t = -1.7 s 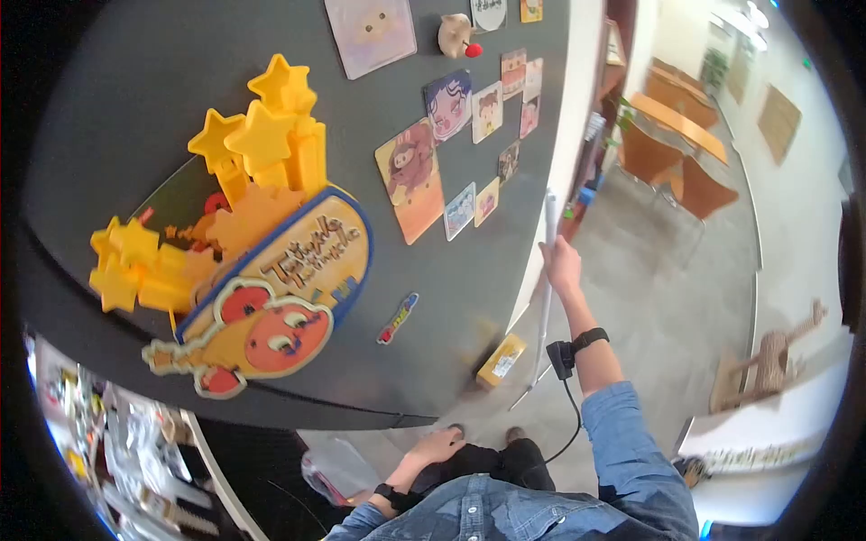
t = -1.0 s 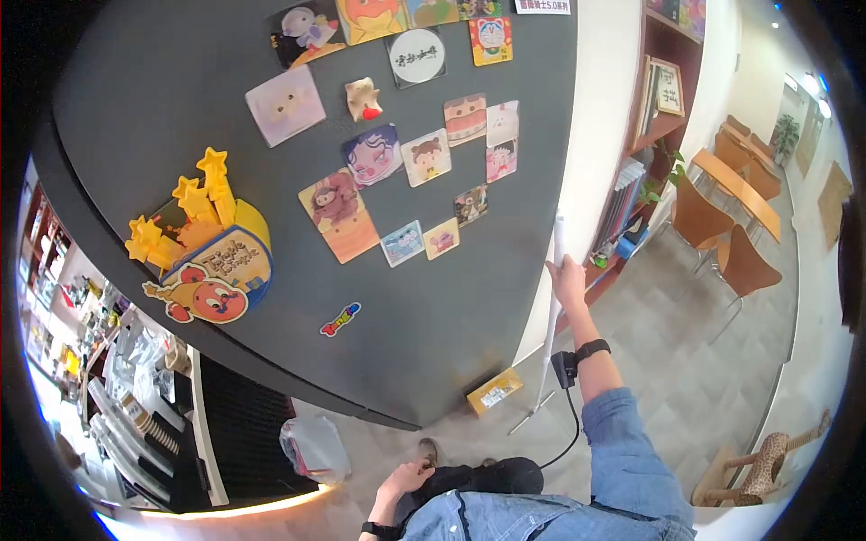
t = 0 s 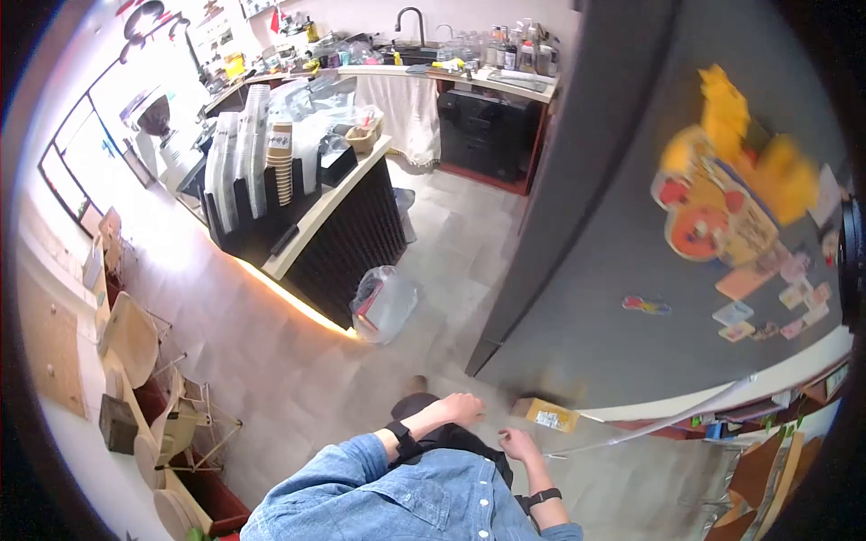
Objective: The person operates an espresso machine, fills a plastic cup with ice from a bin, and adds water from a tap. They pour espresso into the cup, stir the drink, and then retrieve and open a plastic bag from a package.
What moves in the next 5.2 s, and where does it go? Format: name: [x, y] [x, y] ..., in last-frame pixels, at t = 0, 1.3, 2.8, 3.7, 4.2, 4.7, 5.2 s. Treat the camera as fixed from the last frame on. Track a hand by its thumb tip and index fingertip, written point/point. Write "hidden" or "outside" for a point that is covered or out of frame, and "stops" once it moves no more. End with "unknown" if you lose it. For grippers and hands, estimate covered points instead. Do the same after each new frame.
left hand: [483, 421]/[478, 409] [425, 207]/[422, 210] [394, 100]/[392, 105] [344, 113]/[343, 118] [348, 109]/[349, 115] [365, 120]/[367, 127] [385, 127]/[388, 135]
right hand: [501, 438]/[500, 431] [479, 247]/[480, 250] [410, 119]/[411, 121] [354, 128]/[354, 131] [328, 133]/[329, 135] [270, 71]/[269, 74] [268, 128]/[264, 136]

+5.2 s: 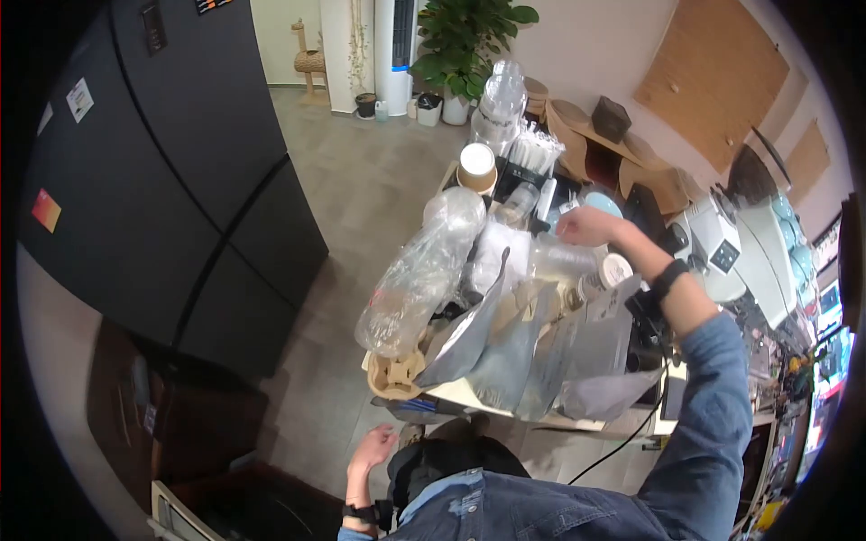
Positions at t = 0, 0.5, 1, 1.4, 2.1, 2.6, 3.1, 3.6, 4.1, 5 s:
package of white plastic bags: [498, 254] [498, 254] [503, 249] [523, 215] [510, 222] [518, 224] [517, 228] [516, 227] [516, 229] [514, 235]
left hand: [397, 436]/[392, 429] [425, 463]/[416, 462] [420, 445]/[412, 442] [410, 435]/[402, 432] [395, 448]/[387, 445] [398, 451]/[388, 448] [397, 458]/[389, 455] stops
right hand: [564, 241]/[561, 233] [536, 249]/[540, 244] [521, 237]/[521, 238] [531, 194]/[536, 200] [528, 237]/[510, 234] [535, 225]/[534, 214] [535, 223]/[535, 215] [536, 223]/[536, 220] [522, 227]/[530, 223] [529, 232]/[528, 233]

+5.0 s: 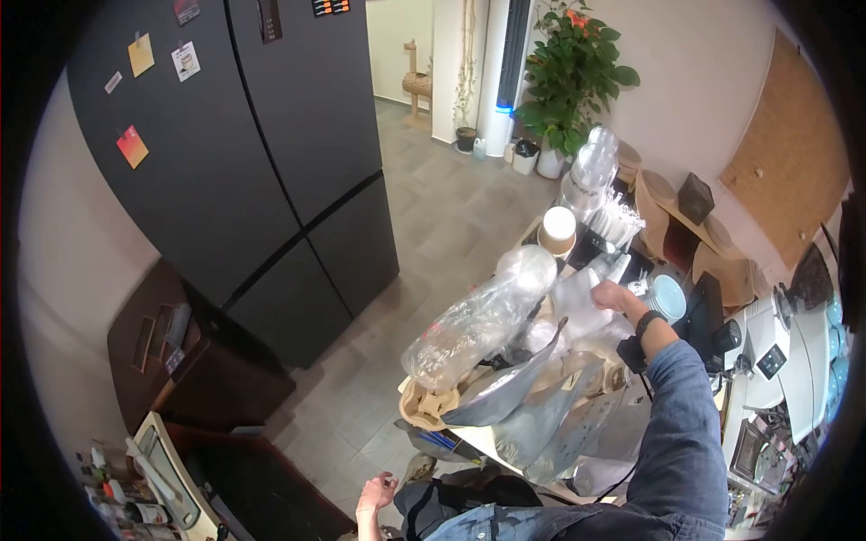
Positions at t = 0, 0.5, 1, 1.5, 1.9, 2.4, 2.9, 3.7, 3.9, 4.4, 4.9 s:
package of white plastic bags: [578, 303] [576, 304] [575, 315] [620, 267] [515, 386] [450, 410] [464, 421] [462, 417] [465, 426] [468, 433] [442, 426]
left hand: [398, 480]/[390, 475] [396, 480]/[388, 474] [391, 471]/[385, 466] [385, 445]/[394, 436] [448, 370]/[502, 358] [409, 408]/[458, 388] [417, 404]/[479, 384] [408, 424]/[467, 382] [404, 424]/[461, 378] [410, 420]/[468, 383] [395, 417]/[455, 381]
right hand: [593, 303]/[592, 303] [598, 302]/[604, 297] [600, 303]/[607, 303] [650, 243]/[655, 248] [573, 382]/[577, 383] [486, 440]/[505, 449] [500, 467]/[508, 459] [514, 471]/[522, 460] [509, 478]/[522, 472] [488, 470]/[513, 478] [480, 476]/[482, 461]

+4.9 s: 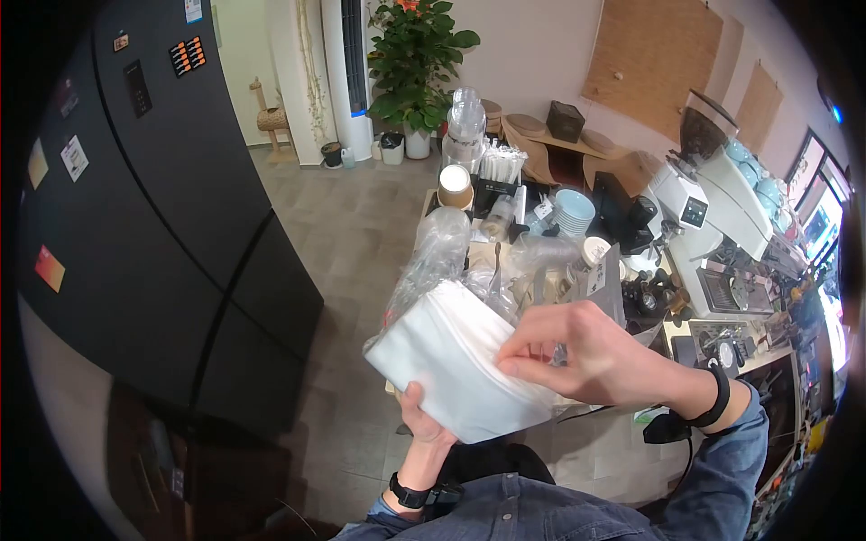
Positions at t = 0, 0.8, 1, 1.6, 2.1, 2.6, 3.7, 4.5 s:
package of white plastic bags: [456, 364] [443, 364] [451, 354] [495, 327] [499, 326] [501, 355] [558, 380] [508, 242]
single translucent plastic bag: hidden hidden [512, 318] [556, 315] [558, 336] [630, 255] [668, 474] [595, 269]
left hand: [412, 384]/[438, 337] [415, 392]/[446, 344] [421, 378]/[458, 338] [426, 376]/[455, 328] [434, 388]/[471, 338] [437, 385]/[466, 348] [546, 388]/[539, 360] [482, 409]/[502, 405]
right hand: [518, 370]/[510, 359] [526, 371]/[519, 363] [526, 354]/[529, 347] [601, 299]/[609, 298] [606, 316]/[631, 314] [777, 170]/[775, 162] [626, 399]/[622, 388] [587, 164]/[599, 162]

